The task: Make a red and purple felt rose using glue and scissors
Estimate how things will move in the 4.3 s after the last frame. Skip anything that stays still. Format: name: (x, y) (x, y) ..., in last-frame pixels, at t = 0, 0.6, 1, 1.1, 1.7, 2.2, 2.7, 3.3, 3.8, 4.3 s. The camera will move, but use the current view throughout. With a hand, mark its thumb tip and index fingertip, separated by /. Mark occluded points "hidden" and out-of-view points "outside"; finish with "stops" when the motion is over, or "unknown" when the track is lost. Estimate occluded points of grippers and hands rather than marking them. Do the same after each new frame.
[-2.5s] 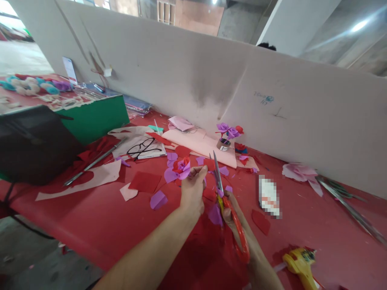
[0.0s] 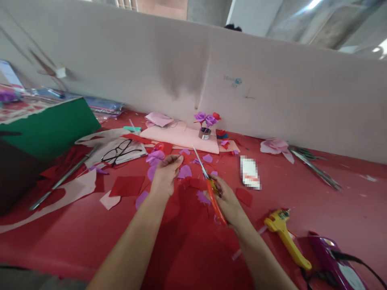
scissors with red and yellow handles: (209, 184) (226, 178) (229, 178) (230, 178) (224, 180) (223, 182) (229, 180) (224, 179) (215, 185) (214, 190)
red and purple felt rose: (157, 157) (179, 166) (181, 168) (182, 168) (185, 164) (177, 167) (182, 168) (185, 164) (166, 162) (182, 166)
left hand: (190, 158)/(183, 159) (208, 174)/(200, 172) (209, 176)/(201, 173) (209, 176)/(201, 174) (212, 180)/(209, 179) (209, 172)/(204, 170) (213, 174)/(204, 176) (214, 178)/(211, 179) (196, 165)/(193, 165) (201, 170)/(201, 168)
right hand: (204, 192)/(206, 177) (212, 185)/(220, 174) (214, 184)/(224, 173) (213, 183)/(224, 173) (212, 187)/(219, 175) (209, 188)/(216, 178) (210, 185)/(221, 177) (210, 187)/(218, 176) (215, 192)/(214, 181) (224, 192)/(218, 195)

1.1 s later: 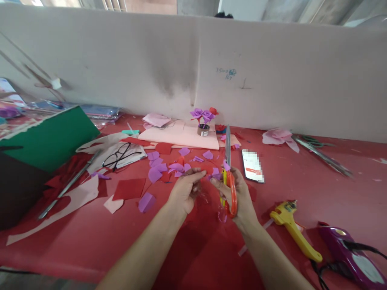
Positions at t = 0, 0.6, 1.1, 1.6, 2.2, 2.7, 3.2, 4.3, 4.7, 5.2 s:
scissors with red and yellow handles: (229, 173) (223, 176) (221, 178) (227, 175) (223, 176) (216, 182) (215, 186) stops
red and purple felt rose: (179, 168) (181, 164) (173, 167) (179, 168) (182, 164) (162, 162) (179, 166) (178, 166) (175, 167) (154, 185)
yellow hot glue gun: (290, 224) (290, 224) (290, 224) (290, 224) (290, 224) (290, 224) (290, 224) (288, 221) (288, 216) (257, 205)
left hand: (207, 174)/(199, 171) (210, 177)/(208, 176) (206, 169)/(202, 168) (210, 171)/(202, 173) (211, 175)/(209, 176) (193, 163)/(190, 164) (198, 167)/(198, 165) (201, 179)/(199, 178) (195, 186)/(193, 185) (171, 210)/(168, 211)
right hand: (212, 180)/(223, 169) (210, 184)/(217, 171) (207, 186)/(215, 174) (208, 183)/(220, 173) (209, 185)/(217, 173) (215, 189)/(214, 177) (224, 188)/(219, 191) (278, 223)/(275, 209) (285, 227)/(291, 212) (240, 216)/(241, 211)

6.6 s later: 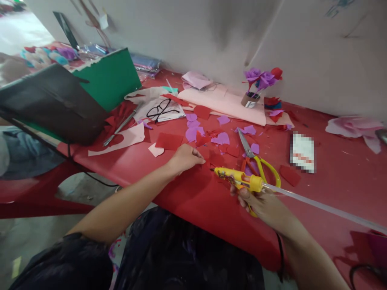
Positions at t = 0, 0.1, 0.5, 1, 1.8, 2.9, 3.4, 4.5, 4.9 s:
red and purple felt rose: (200, 139) (201, 140) (201, 139) (200, 140) (200, 140) (234, 107) (212, 114) (245, 134) (262, 150)
yellow hot glue gun: (240, 180) (234, 179) (228, 175) (231, 175) (234, 174) (328, 199) (358, 202) stops
red felt petal: (208, 164) (208, 164) (206, 164) (206, 164) (208, 164) hidden hidden hidden (309, 137)
left hand: (204, 161)/(204, 163) (204, 162)/(204, 163) (204, 162)/(204, 163) (203, 162)/(204, 163) (203, 162)/(204, 163) (251, 128)/(248, 130) (232, 125)/(228, 128) (243, 148)/(238, 147) (255, 147)/(250, 156)
right hand: (237, 184)/(233, 194) (232, 182)/(231, 193) (225, 179)/(226, 190) (226, 178)/(230, 191) (227, 176)/(232, 189) (323, 202)/(323, 206) (258, 170)/(244, 167) (262, 146)/(256, 147) (323, 136)/(328, 133)

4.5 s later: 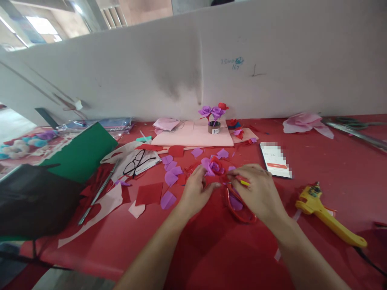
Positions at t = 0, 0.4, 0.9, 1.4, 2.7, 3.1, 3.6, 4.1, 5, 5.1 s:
red and purple felt rose: (213, 168) (229, 182) (231, 196) (230, 203) (231, 198) (234, 203) (234, 205) (236, 204) (226, 198) (226, 198)
red felt petal: hidden (257, 162) (256, 170) (248, 165) (233, 168) (229, 171) (229, 174) (229, 174) (237, 182) (236, 182)
left hand: (216, 181)/(211, 182) (221, 182)/(222, 191) (223, 186)/(224, 195) (222, 189)/(228, 195) (222, 186)/(226, 197) (224, 189)/(229, 199) (223, 191)/(230, 203) (224, 192)/(233, 198) (216, 183)/(226, 187) (216, 183)/(226, 187)
right hand: (231, 175)/(227, 176) (265, 160)/(268, 155) (261, 168)/(260, 168) (255, 165)/(255, 166) (240, 172)/(239, 165) (236, 174)/(233, 166) (236, 175)/(231, 168) (236, 175)/(232, 167) (248, 181)/(246, 174) (245, 181)/(244, 174)

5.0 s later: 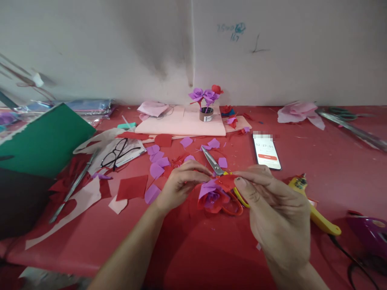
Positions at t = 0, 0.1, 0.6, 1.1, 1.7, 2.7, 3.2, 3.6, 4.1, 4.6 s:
red and purple felt rose: (213, 197) (213, 196) (212, 196) (213, 195) (214, 190) (216, 189) (217, 190) (217, 190) (208, 184) (208, 171)
red felt petal: (226, 182) (224, 182) (220, 183) (220, 182) (223, 176) (225, 180) (226, 176) (226, 179) (226, 178) (221, 166)
left hand: (203, 179)/(214, 184) (203, 180)/(213, 184) (205, 182)/(214, 184) (206, 183)/(215, 184) (207, 183)/(213, 185) (207, 181)/(213, 189) (208, 181)/(214, 190) (208, 182)/(214, 191) (205, 188)/(208, 185) (206, 177)/(208, 176)
right hand: (238, 181)/(237, 175) (235, 181)/(235, 174) (232, 184)/(229, 178) (230, 183)/(225, 178) (230, 178)/(225, 172) (231, 177)/(224, 173) (233, 177)/(227, 171) (232, 178)/(225, 174) (246, 164)/(229, 164) (238, 166)/(233, 167)

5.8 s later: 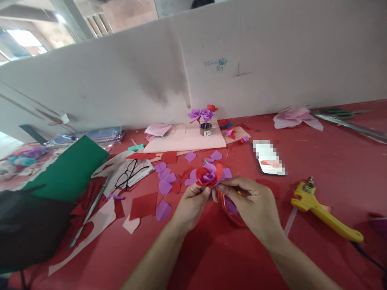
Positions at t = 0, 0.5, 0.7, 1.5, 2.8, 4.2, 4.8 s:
red and purple felt rose: (209, 175) (207, 178) (209, 179) (219, 193) (212, 194) (221, 207) (220, 204)
red felt petal: (219, 173) (215, 169) (218, 171) (230, 184) (260, 160) (224, 187) (221, 187)
left hand: (215, 190)/(212, 197) (208, 186)/(209, 185) (209, 188)/(213, 185) (215, 195)/(218, 197) (210, 194)/(211, 195) (211, 189)/(221, 196) (211, 191)/(219, 195)
right hand: (220, 184)/(218, 189) (233, 170)/(235, 180) (231, 174)/(230, 175) (232, 183)/(227, 181) (265, 159)/(268, 163) (231, 186)/(228, 182) (230, 187)/(223, 182)

